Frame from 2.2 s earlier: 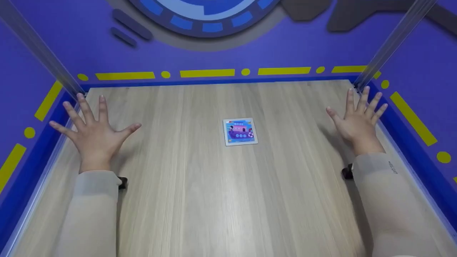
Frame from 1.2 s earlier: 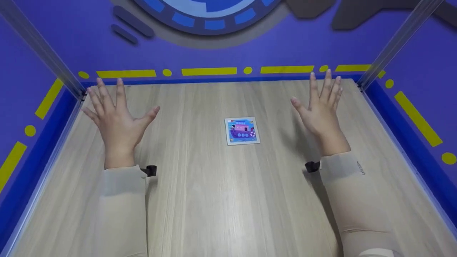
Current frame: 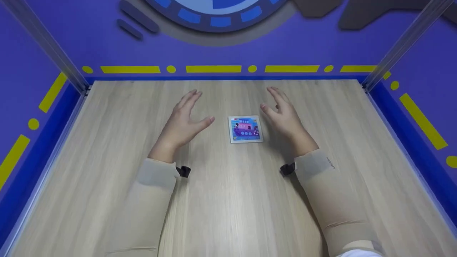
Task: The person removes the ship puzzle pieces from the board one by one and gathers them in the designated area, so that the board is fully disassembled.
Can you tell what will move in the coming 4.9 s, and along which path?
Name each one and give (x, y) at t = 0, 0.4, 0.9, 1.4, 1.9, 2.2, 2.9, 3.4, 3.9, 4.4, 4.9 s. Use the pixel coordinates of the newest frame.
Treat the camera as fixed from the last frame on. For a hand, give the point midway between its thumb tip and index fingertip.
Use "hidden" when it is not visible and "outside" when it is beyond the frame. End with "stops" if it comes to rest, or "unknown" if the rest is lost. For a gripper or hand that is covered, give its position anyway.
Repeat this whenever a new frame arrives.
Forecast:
left hand: (211, 107) (227, 117) (230, 128) (233, 134) (234, 138) stops
right hand: (267, 98) (262, 105) (259, 117) (258, 124) (258, 125) (254, 124) (242, 128) stops

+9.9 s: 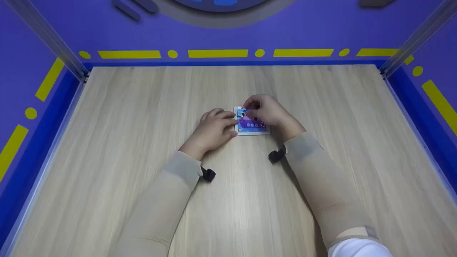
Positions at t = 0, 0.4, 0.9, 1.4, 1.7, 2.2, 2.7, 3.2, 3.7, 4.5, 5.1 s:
light blue corner puzzle piece with white label and black mark: (241, 113) (241, 113) (245, 105) (257, 93) (271, 87) (292, 85) (308, 85) (310, 90) (312, 94) stops
right hand: (248, 113) (247, 111) (251, 105) (263, 94) (276, 87) (297, 85) (313, 87) (319, 90) (320, 93) (318, 89) (282, 90)

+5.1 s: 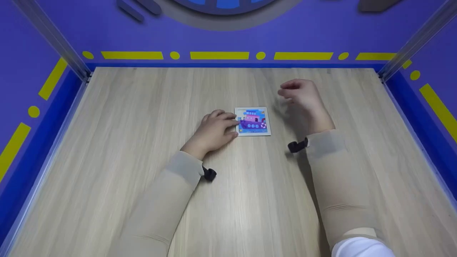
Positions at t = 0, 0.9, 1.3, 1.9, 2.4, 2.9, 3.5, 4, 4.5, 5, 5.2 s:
blue and pink puzzle piece with ship cabin windows: (251, 114) (251, 114) (251, 114) (251, 114) (251, 114) (250, 115) (250, 115) (253, 104) (288, 89) (317, 80) (323, 80)
right hand: (282, 92) (251, 120) (249, 121) (250, 120) (256, 118) (257, 116) (254, 115) (259, 106) (292, 89) (321, 80) (327, 82)

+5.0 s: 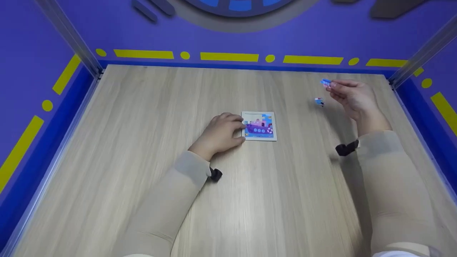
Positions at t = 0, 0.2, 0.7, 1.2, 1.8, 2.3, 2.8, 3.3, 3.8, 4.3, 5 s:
blue and pink puzzle piece with ship cabin windows: (326, 84) (333, 85) (339, 92) (338, 100) (339, 101) stops
right hand: (331, 85) (336, 87) (346, 93) (346, 100) (345, 104) (345, 104) (337, 93) (319, 82) (294, 92) (274, 115) (272, 123)

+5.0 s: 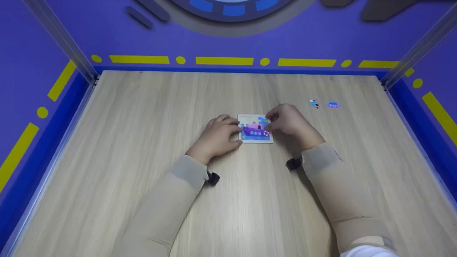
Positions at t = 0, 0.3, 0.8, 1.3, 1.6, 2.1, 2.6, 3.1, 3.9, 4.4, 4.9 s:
sky-blue corner puzzle piece with cloud: (264, 121) (264, 121) (263, 120) (262, 120) (262, 120) (264, 114) (266, 110) (273, 107) (297, 91) (325, 84) (350, 83)
right hand: (268, 125) (268, 126) (269, 125) (267, 121) (268, 120) (270, 115) (272, 110) (278, 108) (301, 92) (329, 87) (353, 86)

